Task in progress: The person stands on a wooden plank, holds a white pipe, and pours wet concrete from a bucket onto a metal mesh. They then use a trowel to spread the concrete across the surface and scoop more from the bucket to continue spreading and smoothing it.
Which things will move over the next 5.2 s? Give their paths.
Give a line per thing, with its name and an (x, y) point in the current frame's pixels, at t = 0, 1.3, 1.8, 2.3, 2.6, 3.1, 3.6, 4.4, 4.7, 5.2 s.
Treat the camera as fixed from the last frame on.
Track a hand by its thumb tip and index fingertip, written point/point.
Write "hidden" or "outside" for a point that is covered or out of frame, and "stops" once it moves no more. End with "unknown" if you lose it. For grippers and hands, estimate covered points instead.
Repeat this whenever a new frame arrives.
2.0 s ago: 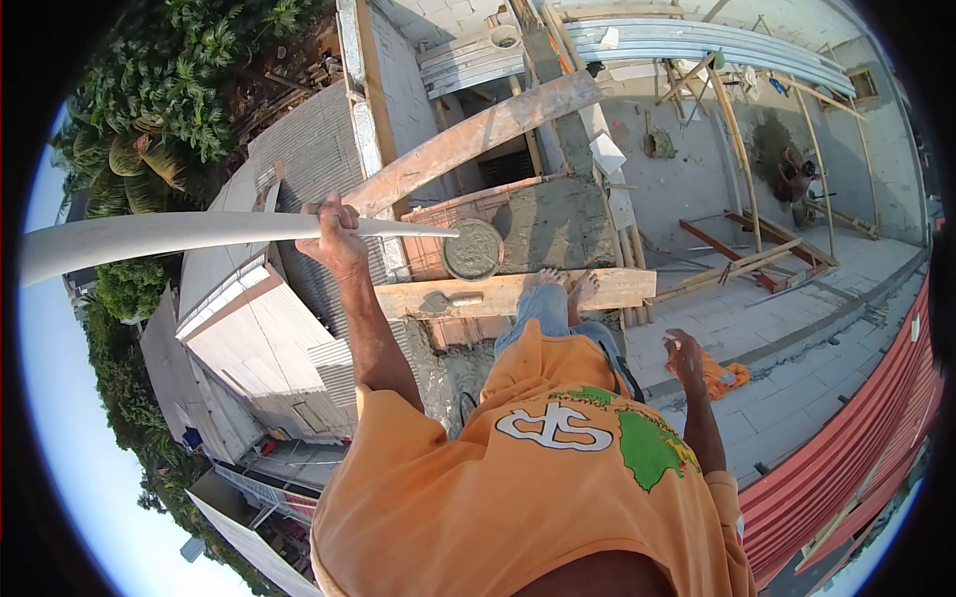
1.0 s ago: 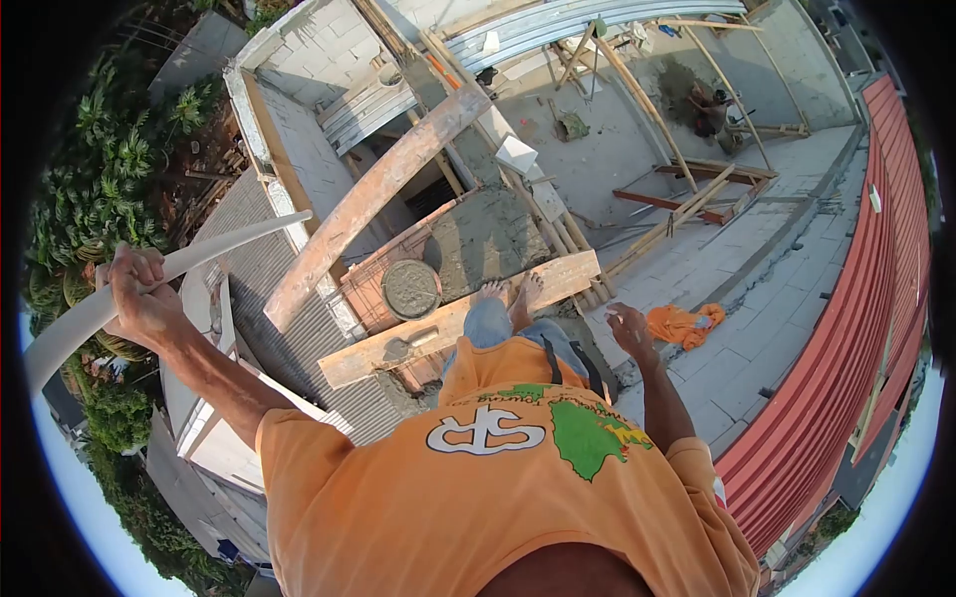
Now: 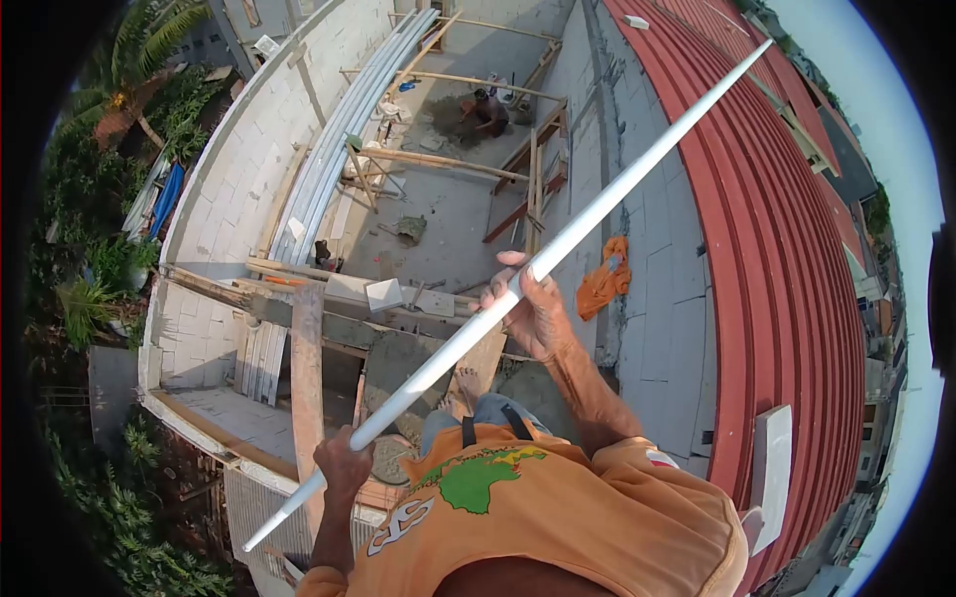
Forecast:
long white pipe: (550, 257) (550, 370) (587, 343) (624, 340) (618, 342) (677, 327) (646, 335) (698, 325) (691, 325) (684, 324)
left hand: (365, 438)/(354, 439) (388, 392)/(380, 387) (507, 355)/(504, 353) (522, 343)/(517, 338) (563, 351)/(561, 339) (495, 396)/(495, 384) (384, 446)/(382, 441) (386, 491)/(382, 486) stops
right hand: (536, 268)/(507, 251) (722, 313)/(720, 316) (700, 321)/(697, 324) (692, 326)/(689, 326) (653, 320)/(646, 323) (693, 312)/(685, 317) (641, 320)/(639, 327) (670, 320)/(673, 320) (658, 317)/(652, 325) (650, 306)/(641, 316)

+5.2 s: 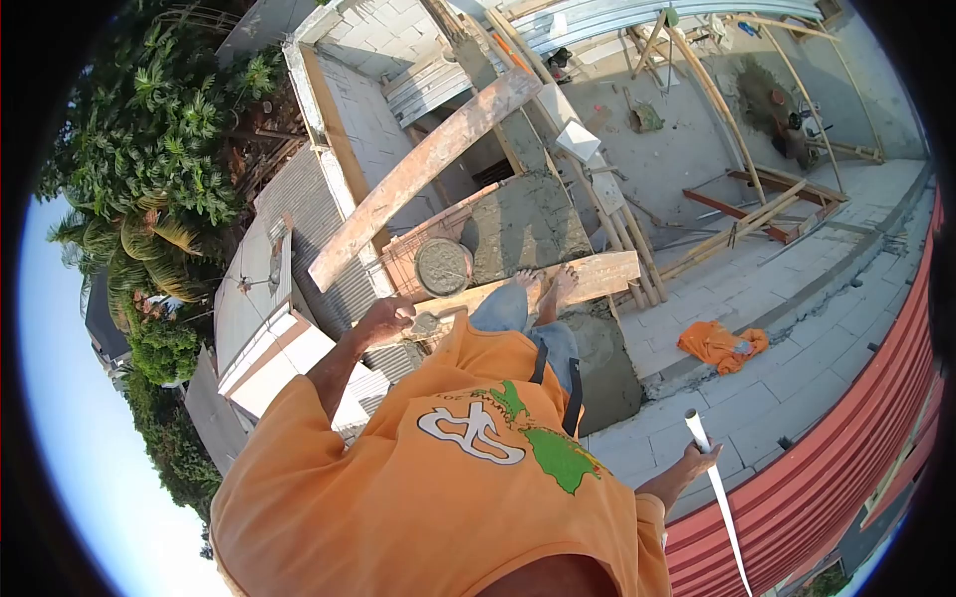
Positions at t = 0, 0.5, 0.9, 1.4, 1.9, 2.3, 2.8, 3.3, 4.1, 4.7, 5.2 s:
left hand: (410, 320)/(412, 312) (432, 315)/(433, 308) (380, 442)/(554, 329) (410, 517)/(557, 518) (364, 268)/(433, 213) (377, 286)/(390, 275) (373, 325)/(377, 318) (399, 325)/(401, 316) (436, 296)/(433, 287) (464, 280)/(463, 273) (505, 263)/(503, 255)
right hand: (725, 440)/(713, 434) (724, 446)/(710, 442) (726, 445)/(708, 444) (710, 461)/(699, 463) (667, 416)/(652, 422) (652, 415)/(647, 425) (643, 405)/(650, 408) (646, 386)/(656, 387) (624, 393)/(628, 400) (615, 392)/(621, 395) (611, 388)/(615, 394)

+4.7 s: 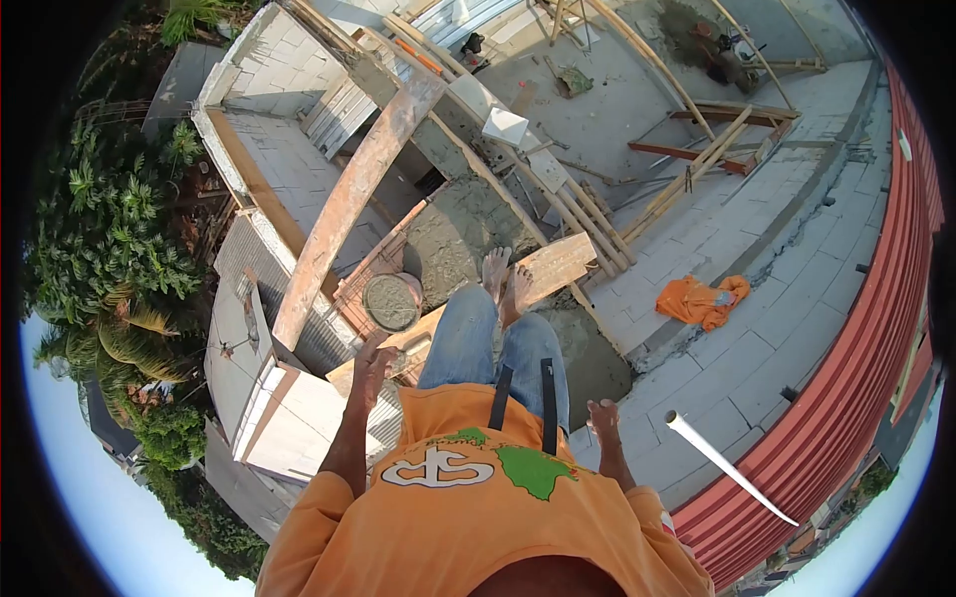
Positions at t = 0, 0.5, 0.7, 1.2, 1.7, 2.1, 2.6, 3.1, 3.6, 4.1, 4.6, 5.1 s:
left hand: (390, 344)/(390, 332) (432, 308)/(430, 296) (438, 303)/(435, 293) (451, 269)/(447, 262) (459, 211)/(452, 203) (434, 189)/(426, 183) (418, 195)/(418, 190) (418, 197)/(416, 200) (418, 198)/(417, 199) (414, 198)/(413, 207) (488, 229)/(485, 224) (419, 200)/(416, 198)
right hand: (589, 399)/(598, 399) (586, 394)/(593, 397) (582, 366)/(591, 367) (575, 325)/(585, 325) (573, 290)/(588, 292) (597, 255)/(612, 261) (555, 190)/(562, 180) (480, 165)/(484, 160) (460, 154)/(468, 152) (571, 177)/(577, 177) (607, 298)/(611, 299) (587, 209)/(594, 206)

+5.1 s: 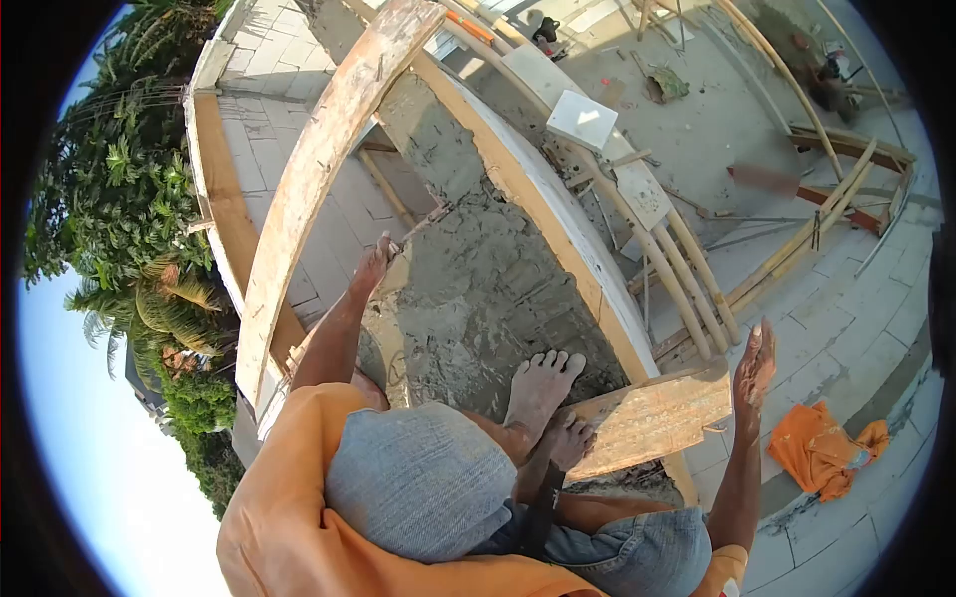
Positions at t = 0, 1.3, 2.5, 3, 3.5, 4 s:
right hand: (755, 327)/(764, 314) (386, 145)/(405, 96) (391, 150)/(393, 95) (391, 152)/(392, 99) (386, 148)/(390, 99) (383, 156)/(375, 148)

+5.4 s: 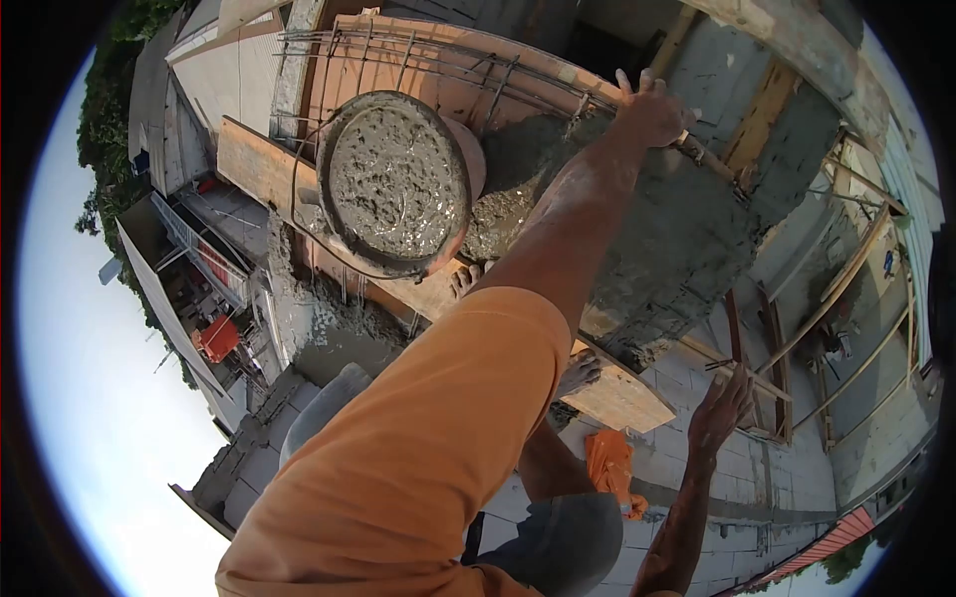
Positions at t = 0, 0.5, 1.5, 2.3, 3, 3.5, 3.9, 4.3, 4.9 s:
pinkish concrete bucket: (400, 182) (400, 182) (371, 192) (356, 204) (519, 292) (561, 294) (575, 290) (567, 296) (537, 301)
left hand: (697, 111)/(679, 97) (321, 366)/(353, 351) (285, 446)/(302, 453) (346, 569)/(362, 572) (322, 544)/(338, 546) (323, 549)/(339, 551) (315, 558)/(334, 558) (274, 511)/(290, 509) (333, 257)/(340, 266)
right hand: (719, 376)/(740, 363) (625, 417)/(654, 394) (266, 215)/(331, 192) (248, 219)/(282, 223) (463, 349)/(475, 357) (534, 367)/(546, 361) (552, 369)/(566, 361) (543, 370)/(545, 375) (517, 384)/(516, 400)

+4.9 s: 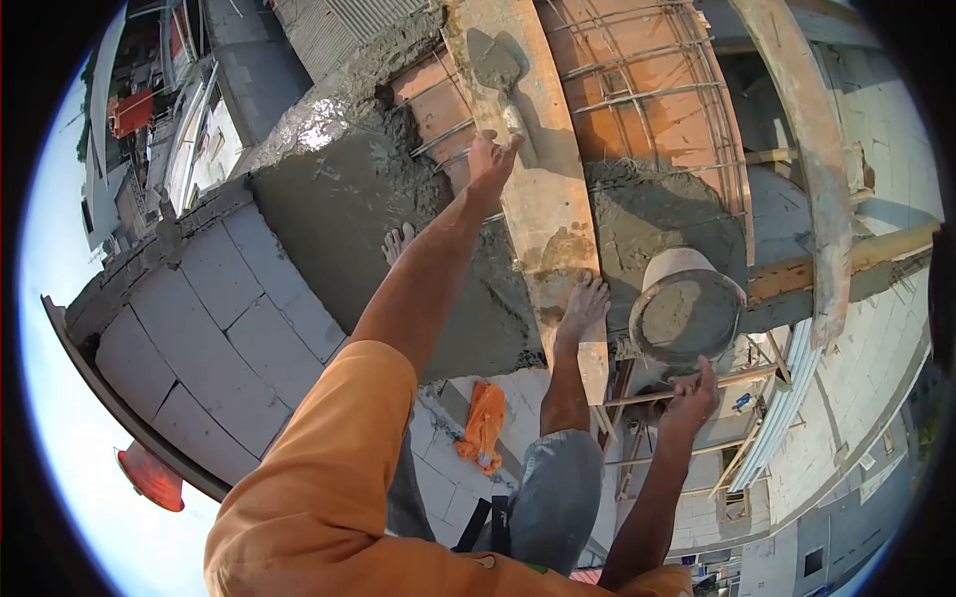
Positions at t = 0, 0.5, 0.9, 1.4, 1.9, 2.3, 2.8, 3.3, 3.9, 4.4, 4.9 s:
pinkish concrete bucket: (686, 307) (676, 301) (673, 302) (682, 304) (688, 304) (691, 302) (684, 298) stops
trowel with wooden handle: (503, 85) (548, 100) (639, 160) stops
wide tan wooden plank: (538, 164) (538, 164) (538, 164) (538, 164) (544, 190) (541, 192) (541, 185) (537, 177) (527, 166) (503, 178) (505, 179)
left hand: (522, 133)/(498, 138) (564, 157)/(545, 153) (628, 211)/(608, 195) (516, 172)/(493, 167) (512, 171)/(495, 171) (504, 173)/(492, 172) (513, 160)/(504, 163) (508, 164)/(508, 167) (505, 164)/(504, 169) (474, 167)/(474, 166) (476, 163)/(451, 141)
right hand: (711, 360)/(699, 366) (700, 357)/(692, 351) (703, 359)/(693, 350) (701, 362)/(691, 352) (702, 362)/(692, 352) (708, 359)/(700, 349) (710, 352)/(698, 343) (706, 345)/(696, 335) (703, 336)/(696, 329) (711, 346)/(700, 340) (714, 348)/(700, 341)

